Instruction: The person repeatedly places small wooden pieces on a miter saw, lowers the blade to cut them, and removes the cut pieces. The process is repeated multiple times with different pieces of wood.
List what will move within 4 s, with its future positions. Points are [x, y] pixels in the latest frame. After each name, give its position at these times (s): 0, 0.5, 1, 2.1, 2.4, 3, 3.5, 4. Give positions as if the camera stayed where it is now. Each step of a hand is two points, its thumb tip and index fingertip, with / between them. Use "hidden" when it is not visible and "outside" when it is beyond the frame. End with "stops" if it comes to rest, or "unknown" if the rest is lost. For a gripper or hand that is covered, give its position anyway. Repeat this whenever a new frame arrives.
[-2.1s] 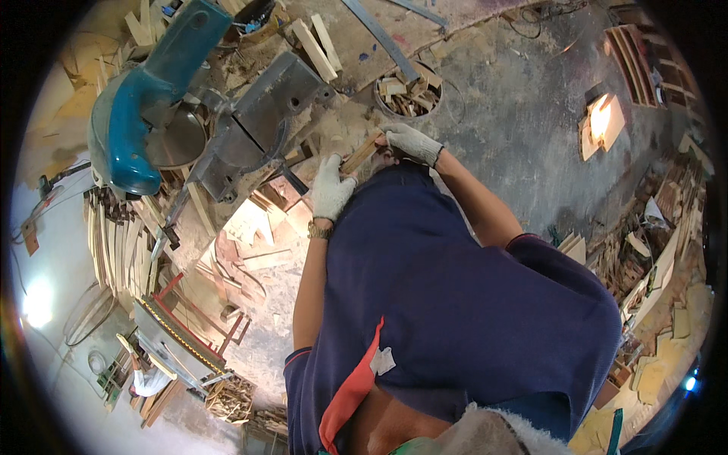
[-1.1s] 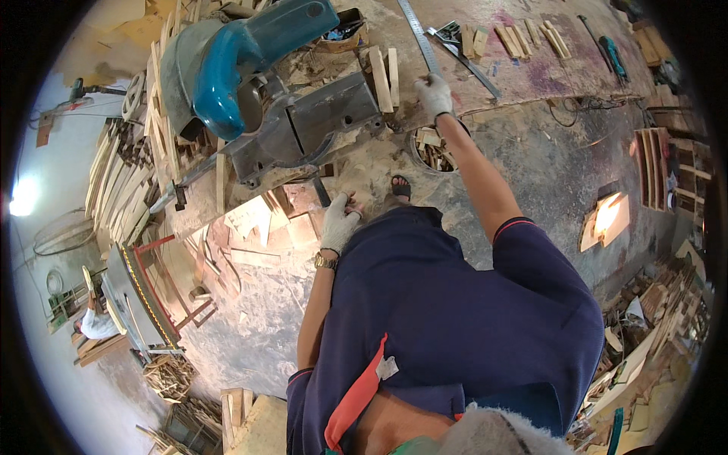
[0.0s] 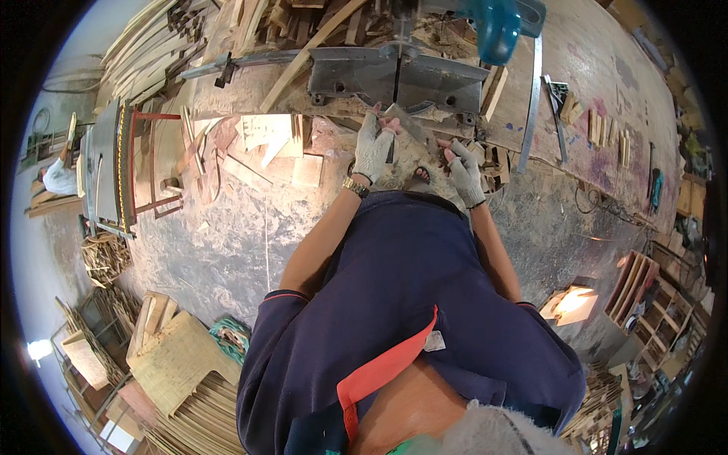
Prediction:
teal and silver miter saw head: [472, 14] [472, 14] [472, 14] [472, 14] [472, 14] [472, 14] outside [450, 61]
short pale wooden slat: [409, 125] [400, 74] [403, 69] [403, 66] [401, 64] [399, 63] [402, 68] [381, 66]
left hand: [395, 123]/[385, 109] [369, 83]/[357, 78] [368, 73]/[362, 72] [366, 72]/[362, 71] [356, 65]/[361, 49] [372, 69]/[370, 64] [374, 69]/[370, 66] [371, 74]/[372, 70]
right hand: [447, 149]/[440, 143] [460, 134]/[461, 123] [437, 70]/[439, 76] [434, 70]/[439, 71] [432, 70]/[439, 71] [451, 72]/[454, 73] outside [455, 146]/[475, 137]

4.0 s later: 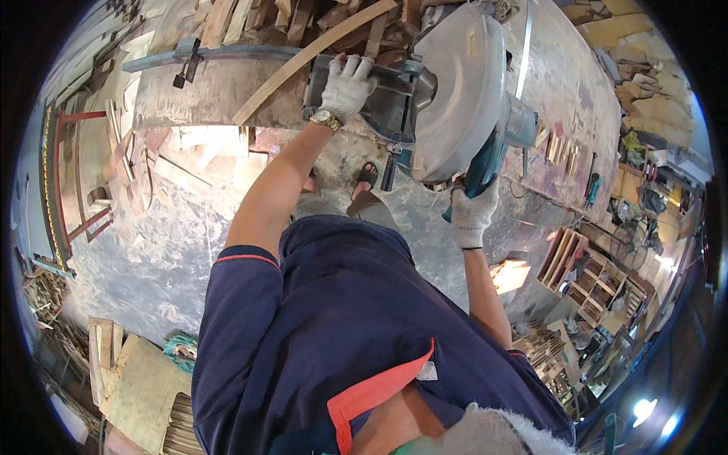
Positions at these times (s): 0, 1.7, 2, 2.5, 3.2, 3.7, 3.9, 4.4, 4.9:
teal and silver miter saw head: [469, 100] [553, 94] stops
short pale wooden slat: [381, 80] [306, 211] [327, 217] [428, 191] [543, 135] stops
small wooden offcut: hidden [388, 136] [413, 185] hidden hidden hidden hidden hidden hidden
left hand: [368, 86]/[368, 81] [290, 203]/[275, 196] [312, 208]/[298, 197] [418, 185]/[408, 170] [399, 181]/[394, 172] [390, 181]/[385, 172] [390, 178]/[385, 170] [396, 177]/[393, 170] [389, 177]/[382, 169]
right hand: [459, 183]/[476, 174] [397, 145]/[396, 138] [421, 189]/[415, 186] [419, 191]/[408, 192] [533, 132]/[523, 130] [474, 118]/[468, 118] [480, 125]/[474, 121] [476, 133]/[482, 133] [471, 112]/[468, 109]

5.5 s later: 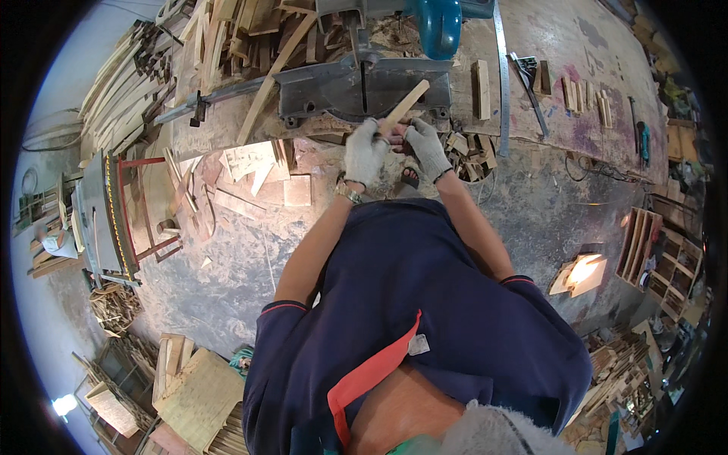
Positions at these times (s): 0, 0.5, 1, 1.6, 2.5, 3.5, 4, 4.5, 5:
short slightly curved wooden slat: [403, 108] [365, 95] [359, 75] [355, 75] [354, 76] [366, 72] stops
left hand: [387, 136]/[380, 123] [336, 104]/[320, 94] [336, 85]/[327, 85] [332, 83]/[327, 82] [338, 83]/[325, 70] [363, 62]/[362, 54] stops
right hand: [402, 125]/[399, 123] [416, 117]/[417, 113] [405, 73]/[405, 75] [401, 74]/[405, 73] [402, 72]/[405, 74] [411, 67]/[414, 74] stops

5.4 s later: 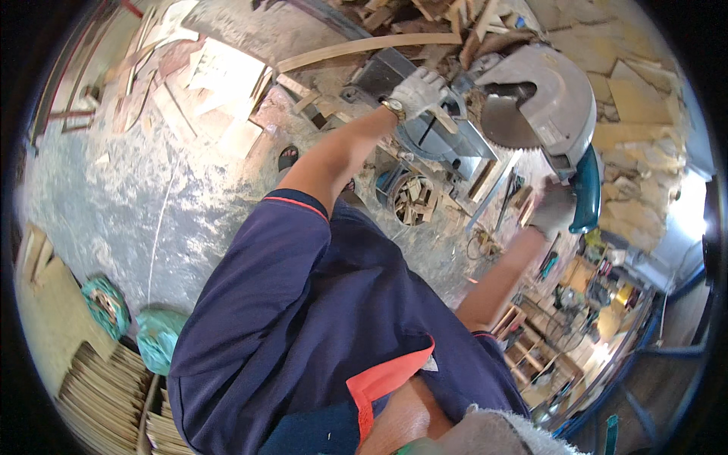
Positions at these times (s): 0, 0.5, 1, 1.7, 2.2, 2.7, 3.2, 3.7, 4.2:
teal and silver miter saw head: [552, 114] [518, 139] [484, 144] [490, 140] [561, 150] [570, 165] stops
short slightly curved wooden slat: [438, 111] [434, 112] [427, 107] [425, 102] [396, 99] [284, 143] [311, 181] [417, 217] [529, 196]
small wooden offcut: hidden hidden hidden hidden [440, 118] [423, 122] [413, 219] hidden hidden
left hand: [433, 96]/[440, 89] [427, 94]/[437, 87] [421, 98]/[435, 90] [420, 96]/[432, 88] [380, 106]/[385, 89] [276, 160]/[271, 154] [305, 184]/[302, 189] [415, 220]/[415, 204] [399, 205]/[396, 190]
right hand: [582, 187]/[568, 166] [524, 189]/[533, 177] [456, 201]/[470, 203] [459, 194]/[473, 194] [551, 152]/[542, 147] [420, 138]/[427, 134] [404, 222]/[409, 223] [432, 219]/[427, 214] [526, 205]/[523, 208]

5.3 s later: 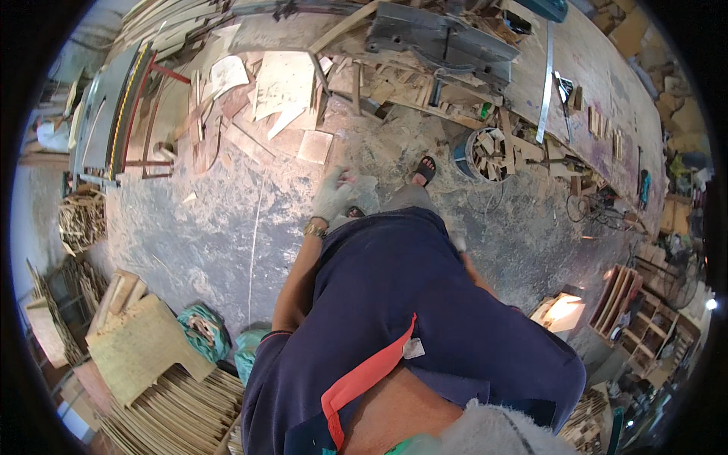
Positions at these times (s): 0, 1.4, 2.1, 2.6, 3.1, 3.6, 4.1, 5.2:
long thin wooden strip: [345, 25] [345, 25] [377, 8] outside hidden hidden hidden hidden
left hand: [355, 180]/[350, 172] [314, 155]/[310, 153] [341, 60]/[332, 47] [364, 9]/[358, 5] outside outside outside [305, 27]/[323, 32]
right hand: [445, 234]/[449, 233] [445, 204]/[449, 206] [432, 194]/[434, 200] [428, 191]/[426, 199] [423, 191]/[421, 199] [416, 193]/[413, 200] [410, 203]/[410, 209] [468, 128]/[467, 123]

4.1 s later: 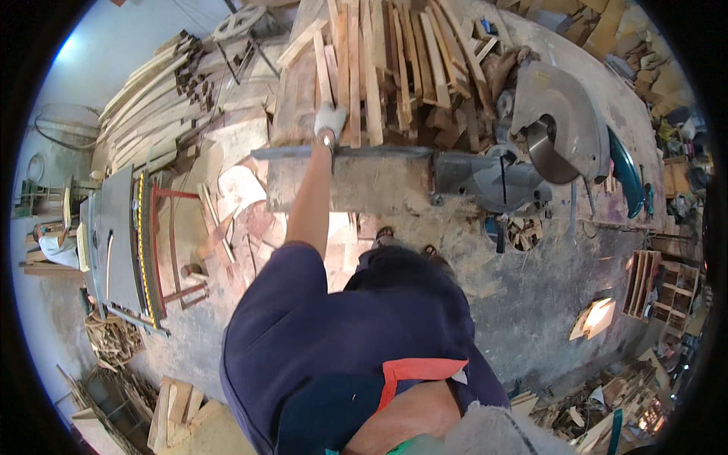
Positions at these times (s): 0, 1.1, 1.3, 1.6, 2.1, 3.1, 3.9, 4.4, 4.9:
long pale wooden plank: [323, 71] [357, 148] [368, 187] [379, 221] [346, 184] [424, 233] [511, 238] [514, 195] [518, 194]
left hand: [340, 106]/[332, 105] [369, 195]/[385, 193] [376, 223]/[398, 213] [367, 245]/[401, 224] [391, 275]/[414, 267] [405, 259]/[405, 242] [481, 232]/[475, 227] [475, 204]/[463, 194] [472, 189]/[463, 187]
right hand: [469, 302]/[468, 305] [517, 242]/[514, 235] [520, 242]/[517, 233] [523, 237]/[520, 229] [501, 268]/[503, 264] [500, 263]/[503, 252] [545, 268]/[546, 258] [568, 213]/[566, 204] [563, 212]/[561, 201]

